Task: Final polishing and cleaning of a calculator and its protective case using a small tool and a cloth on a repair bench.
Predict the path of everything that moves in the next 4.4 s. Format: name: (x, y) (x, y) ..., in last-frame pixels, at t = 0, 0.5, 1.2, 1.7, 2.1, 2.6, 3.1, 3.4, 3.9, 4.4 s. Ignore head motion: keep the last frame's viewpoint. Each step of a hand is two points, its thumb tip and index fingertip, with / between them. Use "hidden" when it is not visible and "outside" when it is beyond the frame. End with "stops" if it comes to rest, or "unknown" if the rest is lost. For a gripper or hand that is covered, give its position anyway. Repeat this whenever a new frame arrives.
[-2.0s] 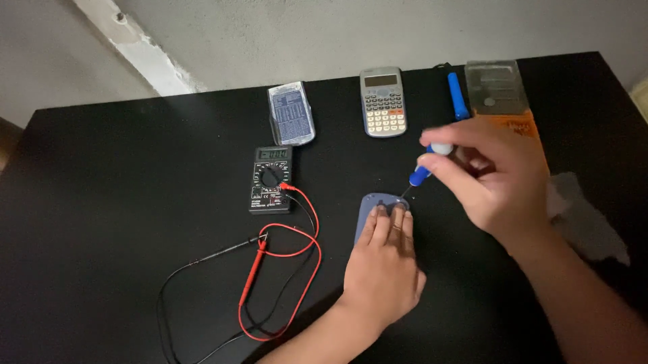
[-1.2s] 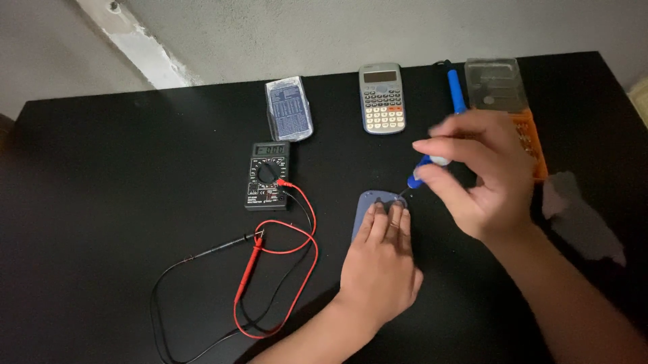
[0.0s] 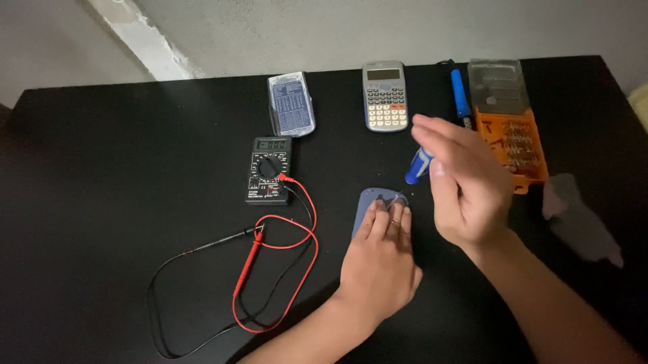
right hand: (437, 152)/(416, 132) (411, 150)/(423, 140) (415, 150)/(418, 136) (432, 149)/(414, 131) (443, 147)/(425, 118) (431, 147)/(415, 132) (421, 143)/(432, 127) (416, 150)/(413, 132) (414, 159)/(421, 147) (421, 147)/(421, 124)

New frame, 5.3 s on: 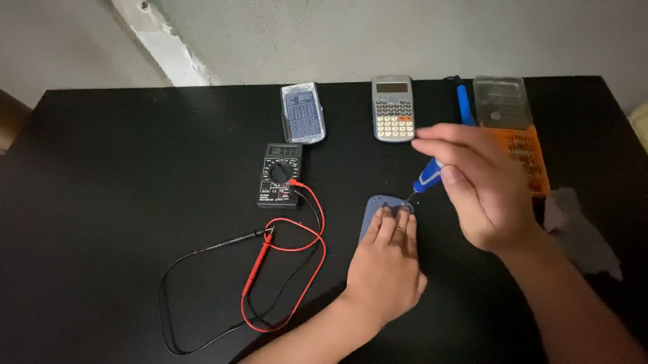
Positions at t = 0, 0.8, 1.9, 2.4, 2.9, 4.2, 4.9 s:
right hand: (447, 163)/(418, 142) (432, 165)/(419, 133) (443, 164)/(419, 133) (419, 162)/(425, 141) (443, 163)/(429, 126) (420, 165)/(428, 148) (424, 162)/(432, 144)

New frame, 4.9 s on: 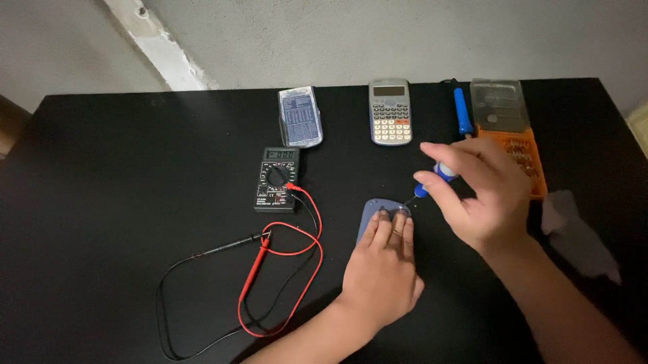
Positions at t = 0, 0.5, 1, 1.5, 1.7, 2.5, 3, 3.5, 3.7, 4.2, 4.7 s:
blue and grey screwdriver: (423, 188) (426, 179) (420, 180) (412, 186) (419, 180) (419, 167) (424, 174) (436, 177) (434, 169) (419, 180) (433, 183)
left hand: (421, 276)/(410, 219) (421, 278)/(410, 219) (419, 276)/(409, 219) (412, 257)/(407, 218) (397, 231)/(391, 208) (408, 244)/(405, 212) (402, 246)/(403, 210) stops
right hand: (419, 166)/(426, 148) (452, 160)/(429, 134) (427, 165)/(418, 144) (427, 179)/(405, 156) (431, 181)/(412, 149) (426, 174)/(415, 131) (426, 172)/(428, 153) (441, 180)/(452, 160) (428, 175)/(448, 155) (423, 180)/(430, 168) (455, 157)/(427, 161)

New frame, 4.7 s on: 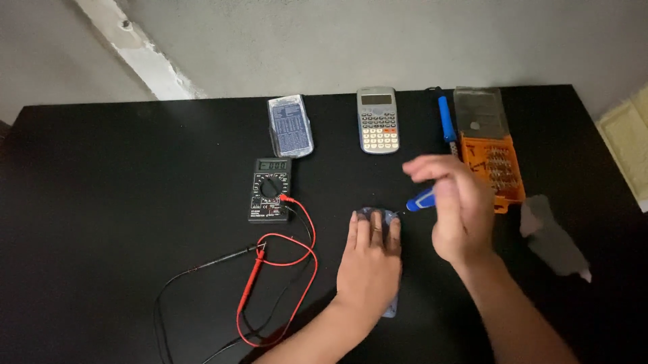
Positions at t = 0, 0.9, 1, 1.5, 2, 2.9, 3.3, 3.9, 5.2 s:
blue and grey screwdriver: (421, 200) (412, 195) (408, 190) (403, 191) (405, 198) (402, 191) (407, 189) (408, 197) (400, 192)
right hand: (441, 177)/(415, 178) (404, 175)/(410, 163) (426, 176)/(403, 157) (412, 181)/(396, 161) (403, 180)/(405, 164) (425, 179)/(396, 157) (420, 176)/(399, 159) (406, 180)/(409, 163) (409, 179)/(401, 160)

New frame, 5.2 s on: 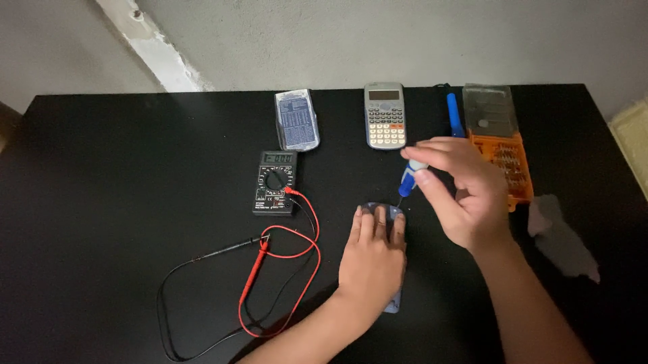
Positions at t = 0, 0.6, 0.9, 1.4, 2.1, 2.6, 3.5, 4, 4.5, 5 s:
blue and grey screwdriver: (407, 184) (413, 183) (415, 189) (427, 186) (419, 192) (414, 188) (418, 179) (416, 184) (506, 170) (445, 196)
left hand: (398, 245)/(399, 214) (400, 242)/(399, 213) (401, 243)/(400, 214) (399, 243)/(399, 213) (399, 244)/(400, 213) (397, 242)/(400, 214) (399, 244)/(400, 215) (399, 245)/(401, 214) (401, 242)/(402, 216) (405, 275)/(372, 229)
right hand: (416, 171)/(408, 151) (427, 166)/(414, 149) (412, 172)/(416, 156) (410, 172)/(443, 166) (419, 174)/(405, 162) (410, 168)/(410, 156) (441, 163)/(417, 143) (413, 172)/(419, 145) (513, 175)/(511, 154) (434, 216)/(445, 203)

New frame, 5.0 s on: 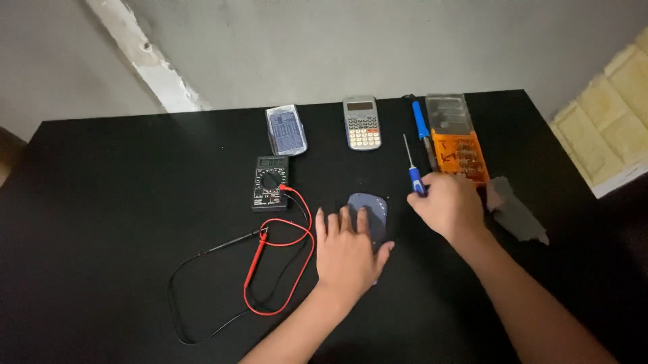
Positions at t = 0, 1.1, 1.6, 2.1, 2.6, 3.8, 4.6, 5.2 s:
blue-backed calculator: (364, 235) (366, 221) (376, 167) (349, 150) (347, 152) (358, 156) (388, 186) (387, 208)
pink and grey cloth: (514, 211) (526, 184) (414, 141) (376, 156) (364, 167) (354, 163) (386, 146) (395, 158)
left hand: (390, 246)/(359, 211) (376, 247)/(361, 192) (371, 193)/(364, 131) (341, 138)/(344, 127) (352, 159)/(339, 131) (368, 134)/(390, 153) (394, 150)/(425, 170) (380, 164)/(415, 191)
right hand: (411, 198)/(420, 188) (536, 196)/(536, 185) (413, 146)/(412, 130) (390, 150)/(370, 150) (374, 168)/(376, 162) (330, 202)/(330, 163) (400, 141)/(407, 109) (427, 145)/(414, 165)

